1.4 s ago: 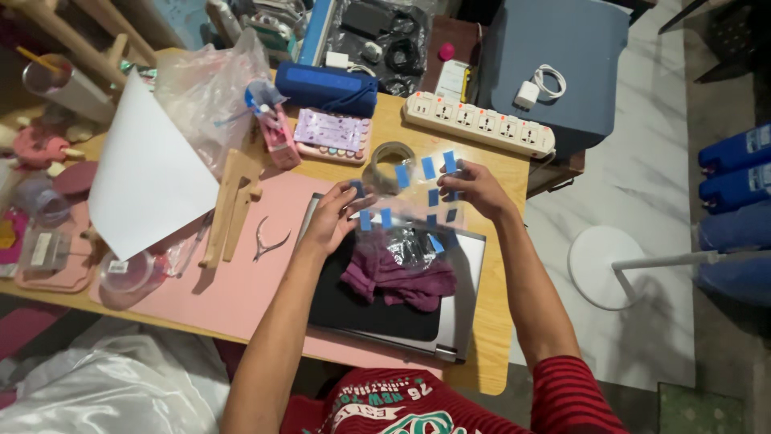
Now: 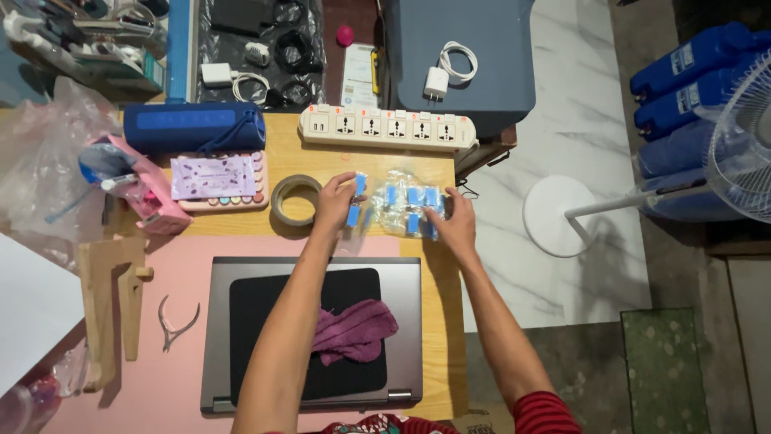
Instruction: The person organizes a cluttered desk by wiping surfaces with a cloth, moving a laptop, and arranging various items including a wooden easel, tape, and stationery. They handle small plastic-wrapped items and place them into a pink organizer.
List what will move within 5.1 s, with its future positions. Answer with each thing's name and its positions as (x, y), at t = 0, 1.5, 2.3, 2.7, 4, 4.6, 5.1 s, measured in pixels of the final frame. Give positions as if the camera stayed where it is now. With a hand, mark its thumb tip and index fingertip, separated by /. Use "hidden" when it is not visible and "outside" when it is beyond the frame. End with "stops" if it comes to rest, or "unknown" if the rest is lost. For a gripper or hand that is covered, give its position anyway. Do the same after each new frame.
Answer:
clear plastic packets with small blue pieces: (398, 205) (357, 216) stops
white sheet of paper: (30, 307) (30, 307) outside outside (139, 240) (162, 246) (266, 262)
purple cloth: (355, 332) (355, 332) (355, 332) (355, 332) (355, 332) (411, 215) (396, 174)
left hand: (354, 187)/(355, 176) (127, 328)/(87, 297) outside outside (125, 305)/(123, 283) (127, 318)/(136, 287) (225, 306)/(234, 284)
right hand: (426, 211)/(446, 191) (172, 259)/(154, 241) outside outside (344, 279)/(347, 242) (428, 211)/(424, 200) (352, 220)/(370, 177)

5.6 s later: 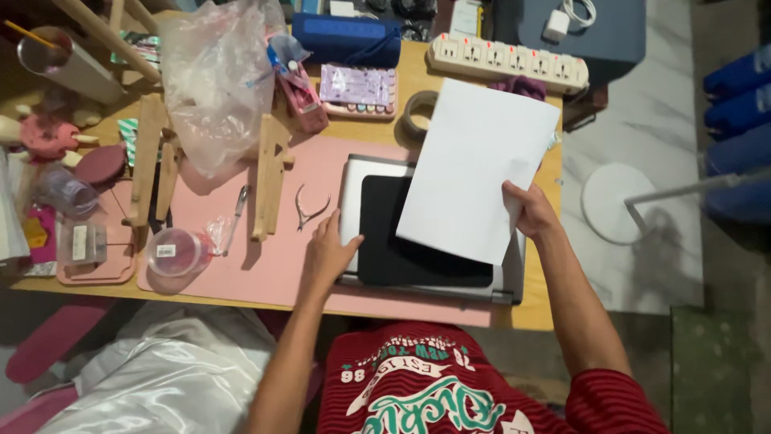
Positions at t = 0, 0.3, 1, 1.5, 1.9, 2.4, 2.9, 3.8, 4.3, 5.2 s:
white sheet of paper: (478, 171) (480, 224) (492, 241) (504, 231) (473, 224) (413, 229) (483, 139) (519, 200) (335, 201) (335, 201)
silver laptop with black mouse pad: (416, 241) (408, 228) (416, 242) (429, 256) (407, 268) (374, 300) (364, 306) (356, 270) (377, 230) (433, 220)
left hand: (361, 238)/(335, 209) (370, 237)/(333, 208) (377, 249)/(364, 227) (386, 264)/(367, 251) (362, 290)/(353, 279) (324, 334)/(330, 328) (317, 375)/(322, 371) (308, 346)/(308, 345) (317, 300)/(320, 288) (366, 202)/(354, 201)
right hand: (506, 183)/(500, 172) (511, 231)/(513, 227) (517, 236)/(514, 230) (525, 225)/(521, 221) (502, 213)/(497, 210) (447, 213)/(444, 211) (515, 148)/(512, 139) (484, 230)/(481, 224) (524, 245)/(505, 233) (532, 217)/(513, 221)

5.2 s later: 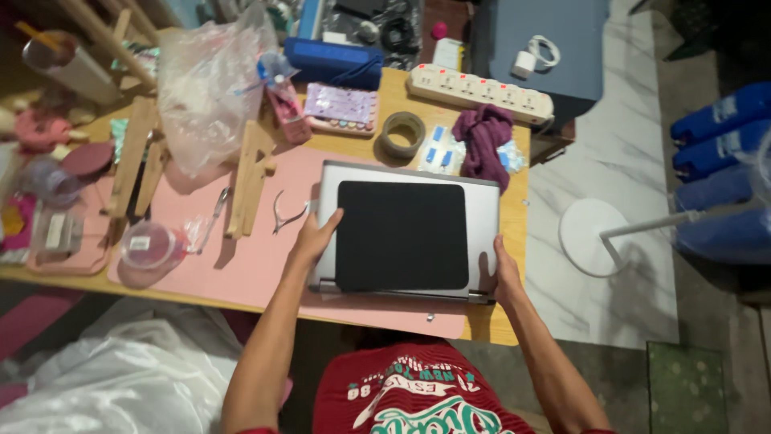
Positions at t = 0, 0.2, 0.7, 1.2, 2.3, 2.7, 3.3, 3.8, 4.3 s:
translucent plastic bag: (214, 90) (214, 90) (214, 90) (214, 90) (179, 15) (215, 110) (347, 232) (382, 198) (379, 196)
left hand: (341, 211)/(331, 211) (344, 209)/(319, 213) (345, 216)/(318, 220) (347, 215)/(319, 210) (188, 142)/(177, 124) (105, 58)/(167, 46) (368, 212)/(382, 200) (373, 210)/(361, 188) (366, 205)/(375, 200)
right hand: (500, 236)/(484, 241) (498, 235)/(480, 245) (492, 238)/(482, 254) (485, 239)/(496, 245) outside (306, 157)/(305, 155) (390, 208)/(384, 186) (381, 211)/(369, 210) (369, 200)/(385, 182)

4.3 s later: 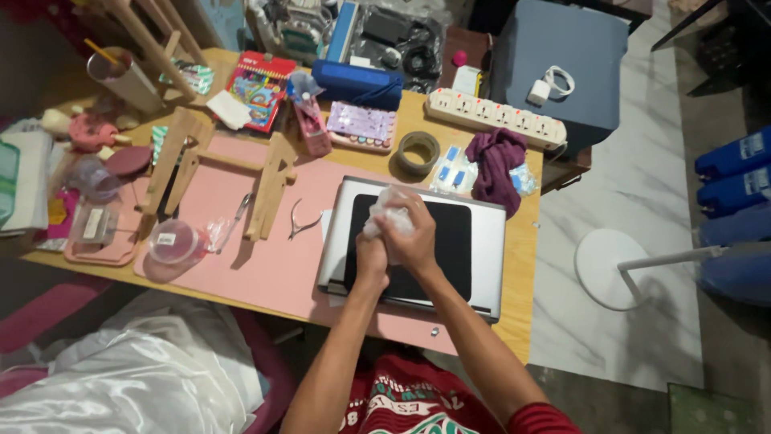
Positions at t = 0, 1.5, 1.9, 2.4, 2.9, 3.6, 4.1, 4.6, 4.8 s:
translucent plastic bag: (392, 215) (279, 273) hidden hidden hidden (115, 102) (104, 84) (79, 72) (79, 72)
left hand: (378, 223)/(387, 218) (269, 263)/(269, 256) (257, 257)/(253, 236) (231, 240)/(252, 224) (159, 208)/(186, 212) (123, 102)/(103, 85) (113, 101)/(75, 74) (56, 89)/(21, 77) (30, 102)/(15, 93)
right hand: (380, 217)/(396, 201) (277, 250)/(267, 265) (282, 251)/(268, 262) (242, 236)/(235, 231) (160, 188)/(147, 186) (140, 98)/(140, 98) (158, 91)/(158, 93) (214, 89)/(215, 89) (245, 91)/(245, 89)

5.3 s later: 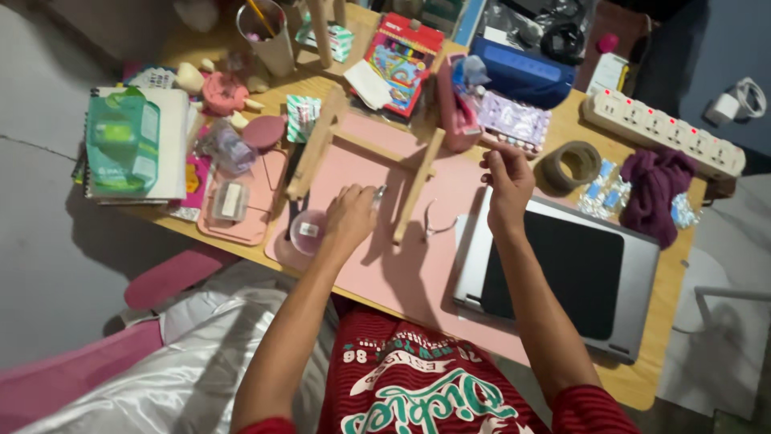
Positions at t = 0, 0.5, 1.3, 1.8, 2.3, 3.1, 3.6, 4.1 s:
slim metal cuticle pusher: (378, 197) (362, 176) (302, 56) (267, 20) (359, 39) (494, 67) hidden hidden
left hand: (371, 205)/(372, 194) (368, 190)/(360, 164) (270, 69)/(264, 54) (248, 64)/(246, 55) (367, 112)/(369, 106) (396, 155)/(400, 148) (419, 149)/(419, 140) (458, 61)/(454, 50)
right hand: (494, 154)/(493, 147) (458, 184)/(458, 166) (312, 54)/(316, 39) (283, 36)/outside (457, 116)/(460, 103) (506, 60)/(514, 45) (483, 80)/(482, 60) (587, 60)/(599, 35)

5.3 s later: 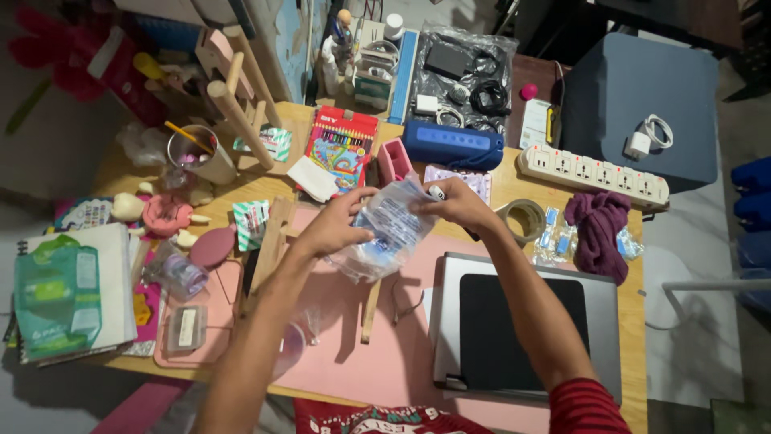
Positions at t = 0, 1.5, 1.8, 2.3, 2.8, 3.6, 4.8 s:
blue and clear plastic wrapper: (385, 229) (414, 249) (414, 256) (425, 268) (431, 257) (424, 234) (400, 159)
white marker with black cap: (441, 197) hidden hidden (472, 289) (475, 298) (470, 280) (470, 280)
left hand: (370, 239)/(379, 194) (410, 257)/(407, 241) (404, 260)/(406, 241) (396, 257)/(408, 252) (397, 241)/(416, 231) (416, 240)/(417, 221) (396, 158)/(392, 138)
right hand: (414, 210)/(415, 208) (424, 263)/(424, 235) (432, 262)/(428, 238) (445, 257)/(441, 238) (440, 258)/(443, 243) (428, 243)/(427, 228) (399, 160)/(394, 149)

